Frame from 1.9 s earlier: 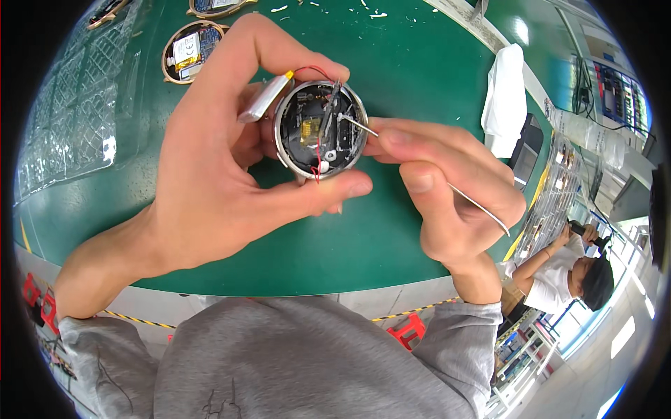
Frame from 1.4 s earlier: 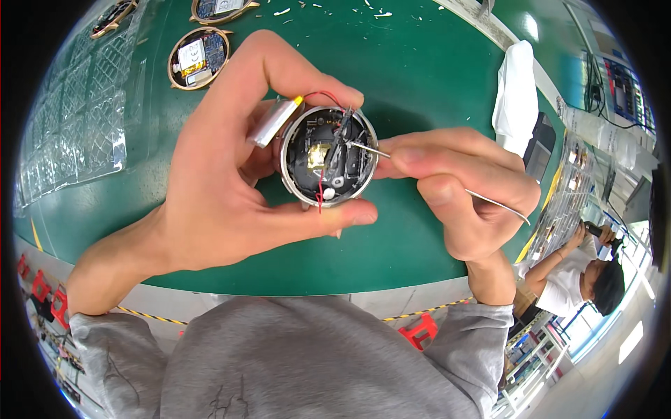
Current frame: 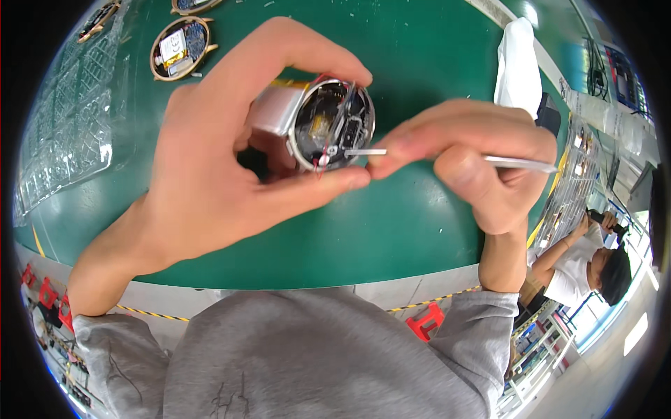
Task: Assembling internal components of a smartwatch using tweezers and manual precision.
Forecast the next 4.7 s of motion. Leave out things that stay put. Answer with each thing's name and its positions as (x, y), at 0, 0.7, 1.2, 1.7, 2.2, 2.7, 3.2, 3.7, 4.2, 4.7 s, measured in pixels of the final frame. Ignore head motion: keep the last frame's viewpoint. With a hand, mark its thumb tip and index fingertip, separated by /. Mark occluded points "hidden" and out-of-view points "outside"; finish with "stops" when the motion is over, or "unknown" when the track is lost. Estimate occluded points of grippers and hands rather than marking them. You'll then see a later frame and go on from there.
open silver smartwatch case: (331, 125) (327, 110) (334, 128) (340, 133) (346, 143) (347, 146) (337, 153) (320, 144) stops
metal tweezers: (461, 158) (448, 140) (446, 157) (442, 158) (446, 169) (445, 180) (439, 182) (432, 182) (433, 186) (438, 185)
left hand: (342, 183)/(352, 76) (325, 143)/(356, 80) (320, 145)/(350, 93) (337, 147)/(374, 96) (323, 152)/(354, 104) (310, 156)/(351, 109) (302, 160)/(340, 110) (328, 165)/(341, 104) (322, 164)/(341, 105) (316, 161)/(342, 107)
right hand: (439, 158)/(395, 141) (404, 120)/(379, 110) (404, 143)/(381, 124) (403, 151)/(386, 130) (396, 165)/(383, 142) (399, 167)/(385, 145) (396, 167)/(381, 151) (386, 173)/(371, 151) stops

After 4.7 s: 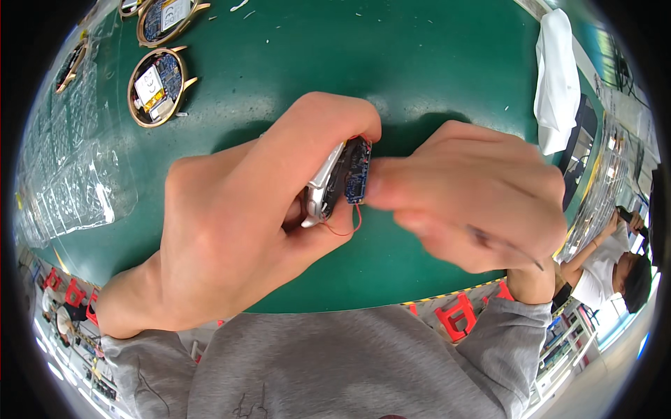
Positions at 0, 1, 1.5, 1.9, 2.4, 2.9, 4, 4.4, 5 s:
open silver smartwatch case: (334, 179) (341, 173) (326, 160) (313, 158) (312, 157) (303, 146) (336, 131) (334, 188) (350, 193)
metal tweezers: (469, 229) (476, 237) (470, 220) (451, 220) (461, 208) (462, 188) (466, 175) (453, 216) (477, 187)
left hand: (332, 193)/(356, 133) (345, 193)/(357, 130) (357, 201)/(343, 111) (347, 201)/(333, 102) (323, 185)/(327, 95) (326, 183)/(320, 92) (303, 164)/(327, 77) (339, 215)/(369, 144) (347, 204)/(369, 140)
right hand: (409, 213)/(388, 189) (427, 229)/(398, 197) (414, 220)/(390, 177) (400, 227)/(377, 192) (405, 216)/(378, 186) (408, 182)/(382, 158) (420, 165)/(400, 141) (401, 225)/(390, 187) (419, 181)/(395, 180)

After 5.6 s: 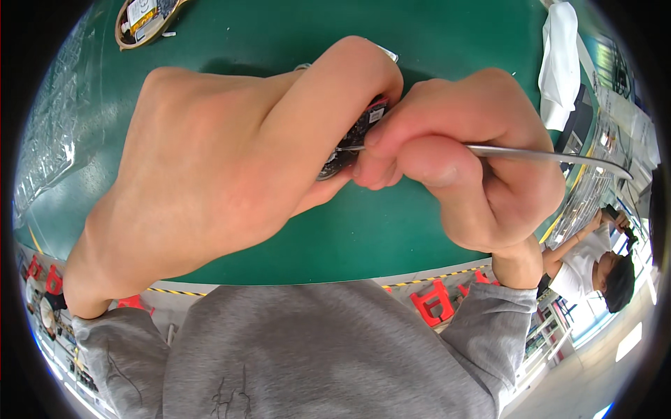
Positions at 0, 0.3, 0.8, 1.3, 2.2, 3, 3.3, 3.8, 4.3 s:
open silver smartwatch case: (351, 141) (354, 141) (356, 139) (390, 140) (396, 152) (350, 116) (353, 119) (366, 120) (348, 117)
metal tweezers: (482, 151) (480, 151) (494, 156) (545, 181) (541, 210) (525, 154) (528, 147) (530, 149) (512, 152)
left hand: (333, 165)/(362, 76) (321, 166)/(348, 74) (347, 167)/(370, 67) (369, 169)/(410, 68) (386, 192)/(400, 76) (333, 157)/(337, 30) (348, 158)/(362, 39) (347, 160)/(376, 47) (364, 164)/(377, 43)
right hand: (409, 136)/(376, 147) (399, 142)/(367, 148) (419, 137)/(375, 148) (493, 156)/(433, 158) (466, 211)/(439, 175) (401, 180)/(402, 124) (441, 168)/(420, 120) (450, 147)/(430, 122) (406, 158)/(418, 128)

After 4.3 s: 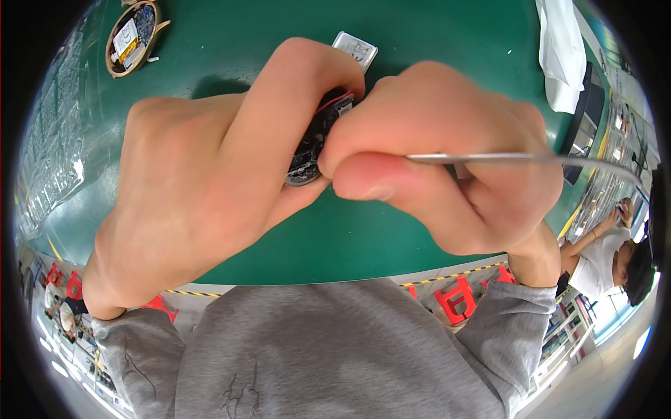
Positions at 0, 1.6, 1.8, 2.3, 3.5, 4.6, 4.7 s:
open silver smartwatch case: (315, 141) (312, 158) (292, 134) (311, 143) (241, 109) (243, 97) (246, 96)
metal tweezers: (451, 158) hidden (355, 144) (394, 121) (283, 93) (297, 84) (299, 84)
left hand: (336, 177)/(329, 74) (280, 189)/(348, 102) (288, 189)/(306, 92) (285, 196)/(325, 84) (234, 144)/(245, 40) (217, 151)/(217, 74) (219, 152)/(219, 75)
right hand: (347, 177)/(355, 151) (517, 133)/(524, 79) (411, 135)/(374, 116) (376, 147)/(358, 122) (323, 100)/(315, 73) (335, 80)/(308, 66) (339, 83)/(312, 70)

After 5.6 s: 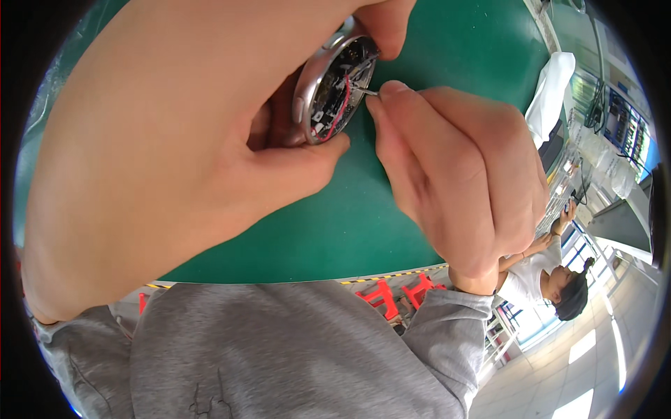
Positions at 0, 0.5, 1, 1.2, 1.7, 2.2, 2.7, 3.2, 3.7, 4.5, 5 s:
open silver smartwatch case: (335, 86) (349, 94) (368, 91) (372, 97) (368, 101) (374, 85) (368, 70) (367, 76) (368, 79) (351, 77) (352, 77)
metal tweezers: (370, 92) (369, 108) (383, 99) (377, 106) (376, 106) (380, 104) (398, 85) (389, 92) (429, 114) (390, 98) (364, 89)
left hand: (266, 129)/(324, 65) (283, 127)/(345, 72) (311, 113)/(375, 55) (382, 128)/(441, 60) (335, 118)/(401, 72) (338, 121)/(402, 74) (334, 120)/(400, 73) (302, 113)/(371, 52) (312, 103)/(380, 44) (312, 110)/(365, 7) (311, 111)/(381, 22)
right hand: (393, 100)/(400, 91) (394, 110)/(395, 98) (406, 120)/(411, 103) (407, 117)/(417, 102) (402, 129)/(413, 113) (411, 119)/(427, 102) (431, 90)/(457, 87) (413, 104)/(435, 95) (397, 96)/(423, 88) unknown

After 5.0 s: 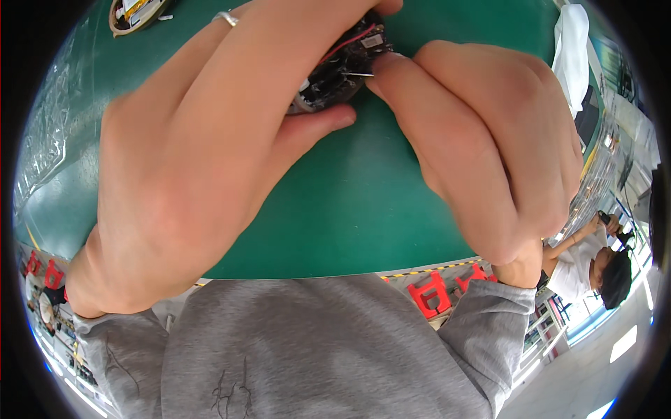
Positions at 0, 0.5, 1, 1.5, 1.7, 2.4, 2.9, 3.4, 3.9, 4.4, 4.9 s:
open silver smartwatch case: (341, 66) (360, 64) (370, 68) (372, 64) (392, 64) (363, 70) (393, 69) (420, 155) (429, 359) (451, 286) (419, 154)
metal tweezers: (363, 75) (370, 79) (381, 78) (375, 79) (385, 84) (436, 68) (516, 78) stops
air blow gun with clear hose: hidden hidden hidden hidden hidden hidden hidden hidden (477, 415) (394, 272) (406, 220)
left hand: (312, 107)/(350, 3) (305, 109)/(340, 17) (309, 109)/(347, 16) (302, 107)/(337, 12) (314, 107)/(356, 17) (339, 118)/(380, 13) (383, 119)/(428, 25) (390, 188)/(490, 120) (400, 355)/(478, 357) (462, 289)/(462, 279) (426, 139)/(424, 161)
right hand: (401, 115)/(384, 56) (417, 79)/(403, 75) (404, 73)/(405, 62) (402, 79)/(397, 65) (411, 86)/(404, 73) (450, 72)/(467, 66) unknown

